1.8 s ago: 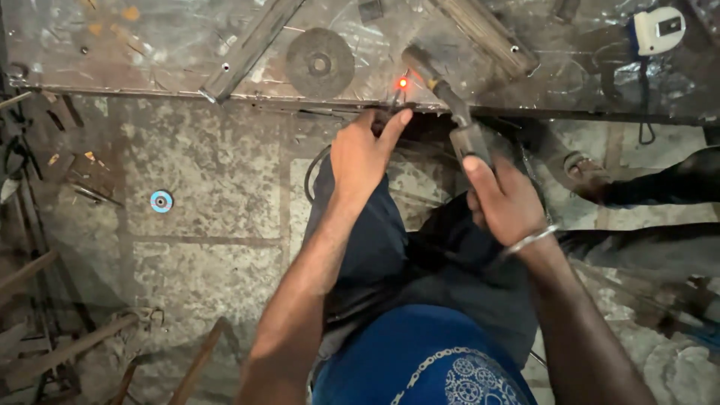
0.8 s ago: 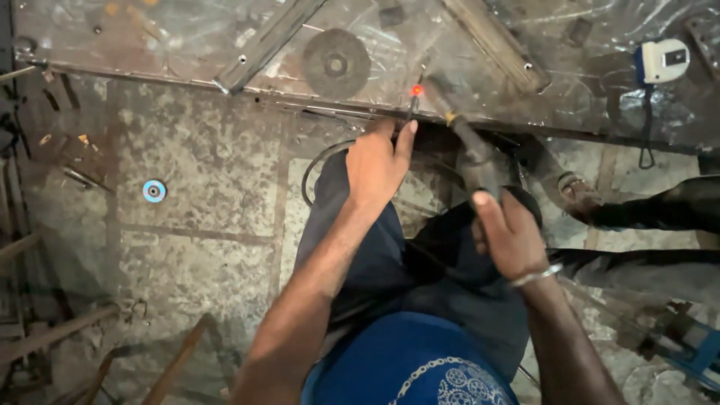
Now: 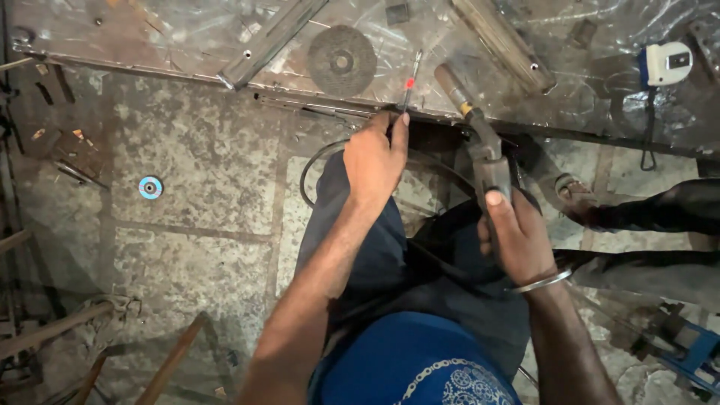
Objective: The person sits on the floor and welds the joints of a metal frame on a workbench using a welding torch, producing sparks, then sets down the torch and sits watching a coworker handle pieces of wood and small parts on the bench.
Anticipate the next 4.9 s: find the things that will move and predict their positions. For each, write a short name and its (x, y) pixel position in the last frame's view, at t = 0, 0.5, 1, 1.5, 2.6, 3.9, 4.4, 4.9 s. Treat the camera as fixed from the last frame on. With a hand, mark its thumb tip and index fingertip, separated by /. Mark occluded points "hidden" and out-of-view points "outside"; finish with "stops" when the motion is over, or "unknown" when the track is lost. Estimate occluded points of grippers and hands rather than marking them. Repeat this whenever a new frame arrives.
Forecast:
welding torch: (491, 171) (485, 176) (484, 177) (481, 178) (485, 179) (478, 163) (481, 164) (472, 164)
small thin metal rod: (411, 83) (413, 83) (410, 83) (411, 83) (410, 80) (386, 73) stops
left hand: (404, 114)/(397, 117) (412, 121)/(398, 126) (406, 118)/(397, 126) (409, 121)/(399, 126) (404, 116)/(400, 126) (472, 249)/(458, 181) (473, 249)/(463, 184) (471, 247)/(457, 179)
right hand: (494, 192)/(485, 209) (488, 197)/(479, 214) (487, 196)/(477, 211) (486, 197)/(474, 211) (492, 197)/(477, 212) (496, 188)/(493, 195) (501, 189)/(497, 202) (489, 188)/(483, 185)

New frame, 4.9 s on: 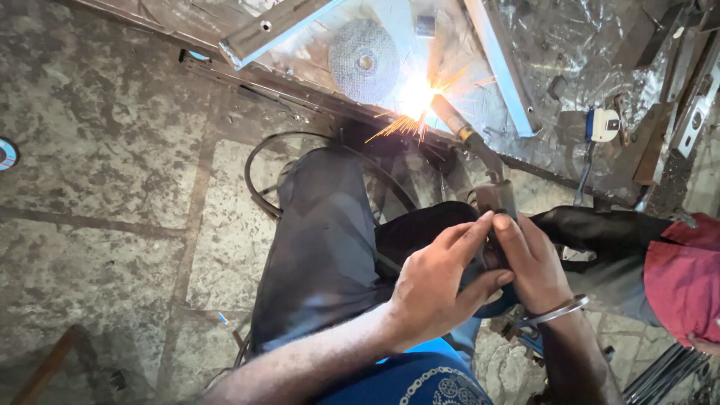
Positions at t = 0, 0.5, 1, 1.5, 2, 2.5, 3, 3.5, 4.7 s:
welding torch: (495, 197) (494, 196) (499, 195) (500, 209) (496, 216) (467, 178) (471, 178) (468, 191) (458, 199)
small thin metal rod: (429, 94) (429, 94) (429, 94) (429, 94) (411, 89) (416, 97) (406, 55) (387, 53) (682, 126)
left hand: (509, 279)/(490, 211) (508, 280)/(489, 210) (508, 277)/(490, 208) (444, 187)/(432, 176) (405, 115)/(385, 122) (395, 115)/(385, 120) (394, 107)/(375, 102) (367, 68)/(356, 60) outside
right hand: (504, 220)/(485, 214) (502, 216)/(486, 235) (506, 216)/(489, 221) (508, 225)/(485, 238) (503, 234)/(482, 245) (471, 195)/(452, 202) (475, 199)/(454, 204) (471, 211)/(453, 222) (461, 213)/(445, 228)

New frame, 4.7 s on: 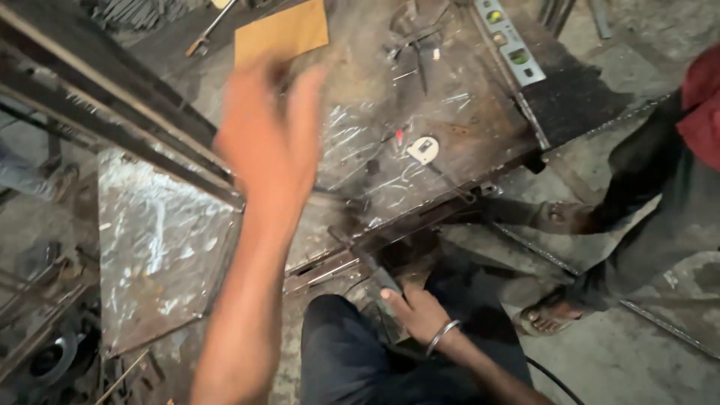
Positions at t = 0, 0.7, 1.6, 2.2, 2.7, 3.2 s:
welding torch: (385, 281) (399, 303) (528, 283) (589, 276) (568, 242) (558, 264)
left hand: (311, 77)/(279, 59) (387, 376)/(386, 386) (376, 373)/(380, 368) (400, 362)/(396, 351) (403, 376)/(398, 365) (383, 397)/(376, 382)
right hand: (386, 293)/(404, 304) (404, 297)/(402, 297) (547, 282)/(552, 251) (579, 282)/(589, 285) (569, 254)/(570, 260) (588, 231)/(588, 251)

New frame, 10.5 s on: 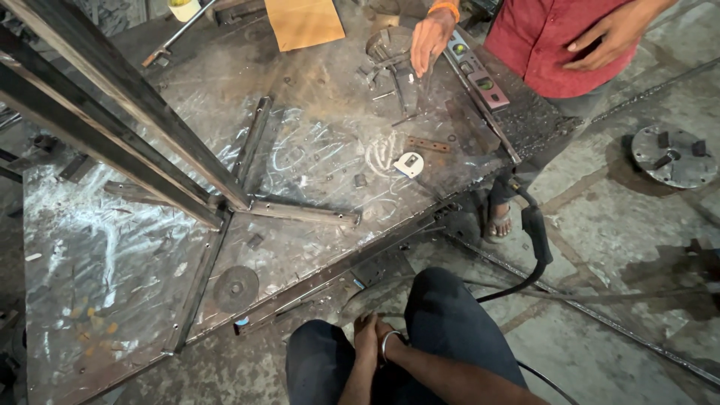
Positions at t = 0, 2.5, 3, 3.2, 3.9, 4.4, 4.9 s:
left hand: (373, 311)/(368, 311) (390, 307)/(379, 303) (389, 306)/(377, 302) (387, 300)/(382, 297) (400, 310)/(395, 303) (392, 312)/(391, 312) (395, 319)/(396, 322)

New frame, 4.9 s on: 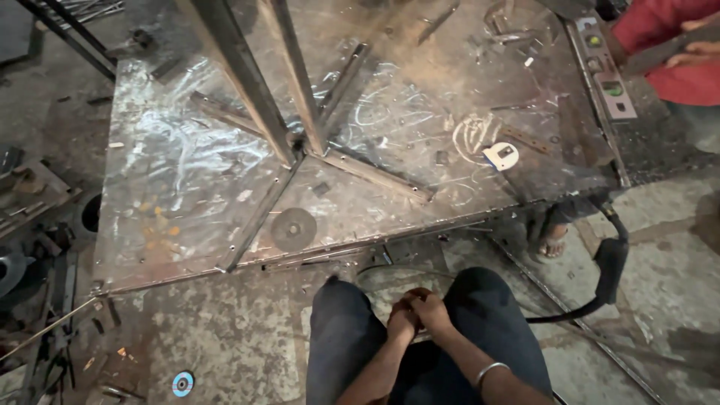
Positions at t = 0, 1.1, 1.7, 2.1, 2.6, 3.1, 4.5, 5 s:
right hand: (412, 296)/(408, 299) (416, 300)/(418, 310) (415, 305)/(411, 299) stops

